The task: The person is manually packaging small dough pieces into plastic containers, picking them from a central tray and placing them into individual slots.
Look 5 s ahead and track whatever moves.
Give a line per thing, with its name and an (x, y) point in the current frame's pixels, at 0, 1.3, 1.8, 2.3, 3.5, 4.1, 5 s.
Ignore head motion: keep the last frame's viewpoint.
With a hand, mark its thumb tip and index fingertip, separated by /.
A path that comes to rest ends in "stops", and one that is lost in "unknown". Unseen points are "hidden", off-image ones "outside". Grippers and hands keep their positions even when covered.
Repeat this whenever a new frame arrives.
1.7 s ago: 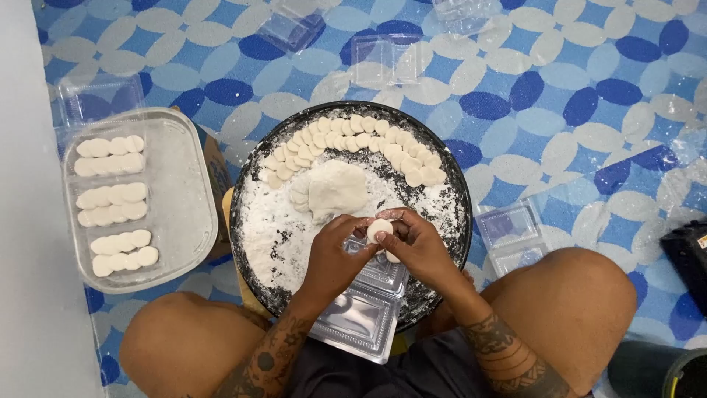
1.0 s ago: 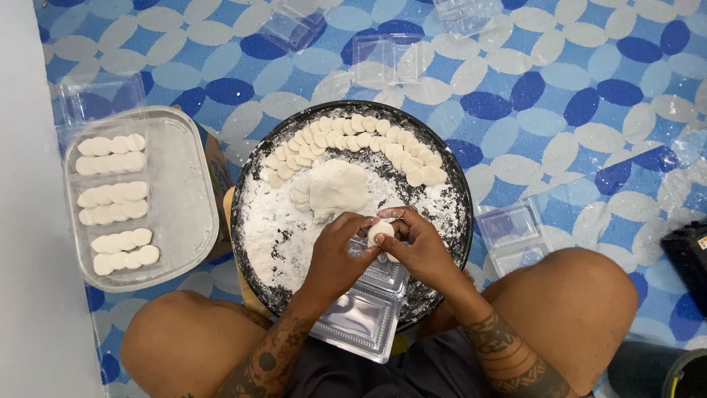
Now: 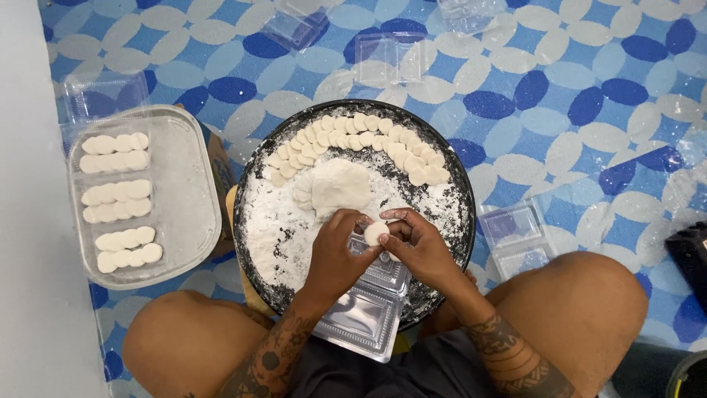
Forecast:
left hand: (379, 246)/(370, 225) (382, 234)/(376, 233) (386, 231)/(382, 233) (384, 228)/(380, 228) (389, 236)/(385, 233) (383, 233)/(382, 228) (365, 239)/(362, 238)
right hand: (382, 237)/(380, 215) (389, 238)/(387, 214) (391, 235)/(389, 213) (390, 235)/(390, 213) (391, 233)/(389, 212) (385, 236)/(379, 213) (412, 210)/(410, 196)

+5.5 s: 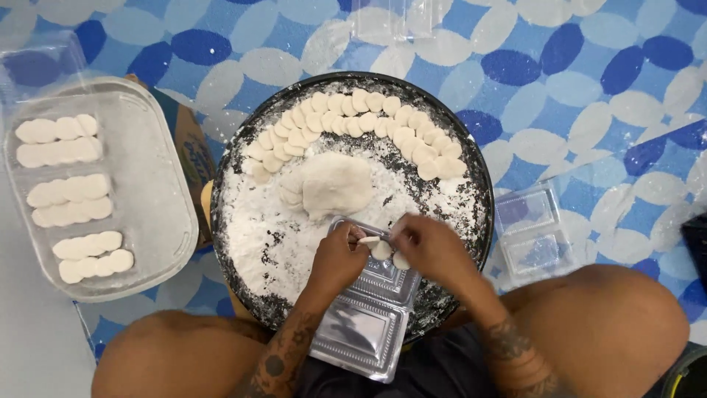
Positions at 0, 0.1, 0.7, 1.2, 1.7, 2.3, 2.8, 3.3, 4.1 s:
round white dough disc: (428, 170) (428, 170) (428, 170) (429, 170) (429, 179) (390, 237) (393, 263) (410, 258) (399, 245)
left hand: (367, 247)/(368, 241) (368, 248)/(369, 242) (361, 255)/(365, 252) (360, 251)/(358, 251) (370, 248)/(360, 253) (381, 257)/(372, 231) (385, 283)/(385, 252) (409, 284)/(396, 247) (393, 254)/(388, 232)
right hand: (398, 244)/(393, 240) (388, 258)/(382, 250) (382, 269)/(385, 271) (425, 185)/(437, 163) (425, 185)/(434, 183) (390, 237)/(395, 215) (407, 257)/(403, 238) (419, 264)/(418, 236) (403, 260)/(404, 247)

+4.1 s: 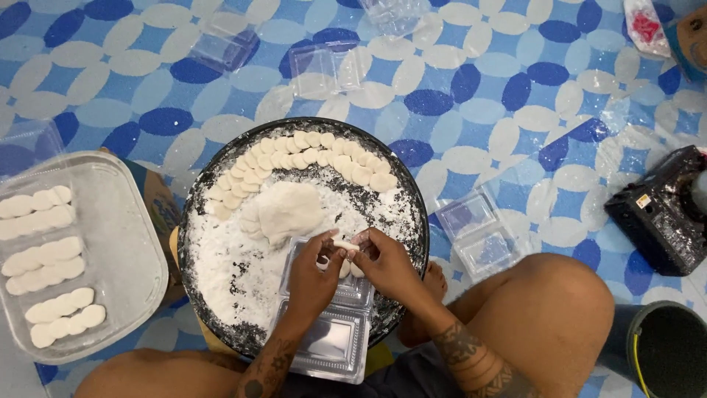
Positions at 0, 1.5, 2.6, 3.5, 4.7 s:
round white dough disc: (346, 244) (327, 232) (332, 233) (340, 241) (349, 269)
round white dough disc: (381, 182) (379, 180) (378, 197) (380, 205) hidden
left hand: (341, 253)/(335, 236) (331, 230)/(331, 232) (337, 233)/(334, 232) (340, 242)/(341, 238) (352, 295)/(338, 285)
right hand: (352, 257)/(353, 248) (387, 188)/(390, 171) (382, 206)/(378, 188) (382, 217)/(374, 213) (357, 261)/(359, 253)

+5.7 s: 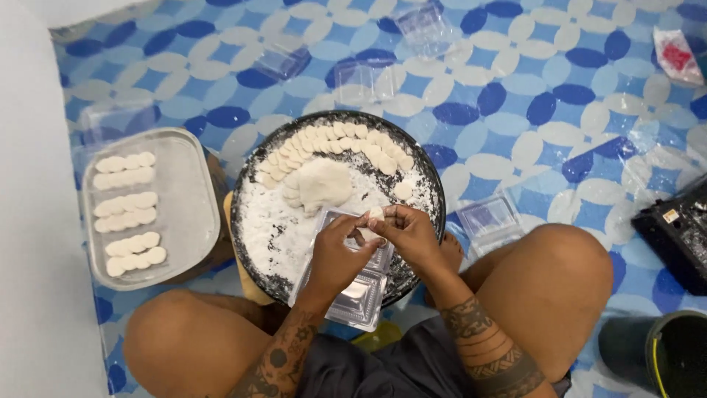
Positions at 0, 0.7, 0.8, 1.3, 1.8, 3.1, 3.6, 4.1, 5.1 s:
left hand: (378, 241)/(371, 224) (373, 212)/(378, 209) (380, 221)/(371, 202) (365, 216)/(365, 204) (360, 218)/(362, 211) (358, 223)/(365, 216) (362, 224)/(367, 215) (371, 225)/(363, 208) (364, 215)/(356, 214)
right hand: (365, 219)/(369, 214) (374, 216)/(379, 202) (381, 213)/(386, 200) (381, 206)/(375, 208) (378, 213)/(375, 215) (371, 214)/(370, 214) (378, 208)/(372, 212) (381, 213)/(376, 210) (385, 211)/(377, 210)

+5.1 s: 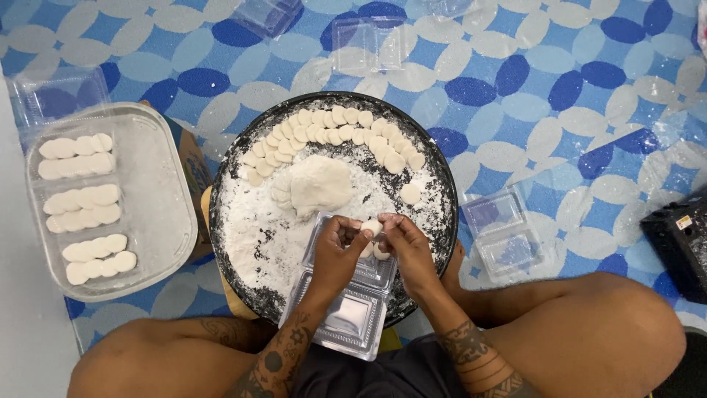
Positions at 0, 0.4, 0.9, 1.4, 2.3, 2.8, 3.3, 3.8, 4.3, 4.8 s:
left hand: (368, 234)/(359, 230) (369, 236)/(366, 224) (378, 238)/(375, 231) (369, 231)/(372, 230) (383, 253)/(372, 212) (377, 244)/(370, 221) (376, 250)/(368, 231) (378, 244)/(374, 226) (373, 243)/(366, 230) (371, 245)/(368, 225)
right hand: (392, 224)/(381, 220) (371, 233)/(374, 222) (380, 228)/(376, 226) (375, 230)/(373, 223) (384, 231)/(398, 209) (377, 234)/(382, 216) (376, 237)/(379, 217) (385, 233)/(391, 218) (384, 229)/(382, 217) (371, 238)/(373, 233)

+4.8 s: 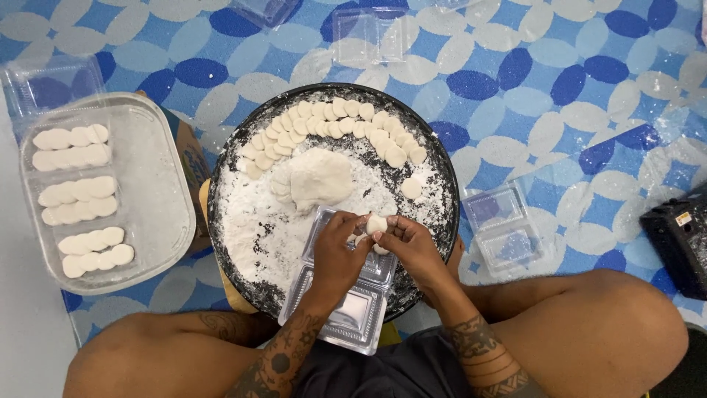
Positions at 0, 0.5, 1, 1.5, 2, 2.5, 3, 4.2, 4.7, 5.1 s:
round white dough disc: (377, 224) (380, 228) (376, 226) (359, 225) (366, 223) (366, 224) (386, 219) (373, 231) (381, 224) (374, 224)
left hand: (372, 240)/(369, 220) (378, 243)/(375, 223) (380, 244)/(373, 220) (354, 225)/(355, 223) (357, 224)/(359, 219) (361, 225)/(362, 228) (377, 234)/(374, 207) (378, 246)/(375, 219) (374, 233)/(369, 219) (365, 225)/(363, 223)
right hand: (372, 234)/(374, 228) (379, 227)/(375, 223) (383, 225)/(381, 216) (359, 240)/(363, 214) (362, 234)/(366, 213) (371, 233)/(373, 214) (390, 224)/(394, 206) (377, 235)/(380, 202) (383, 229)/(392, 199) (380, 226)/(382, 206)

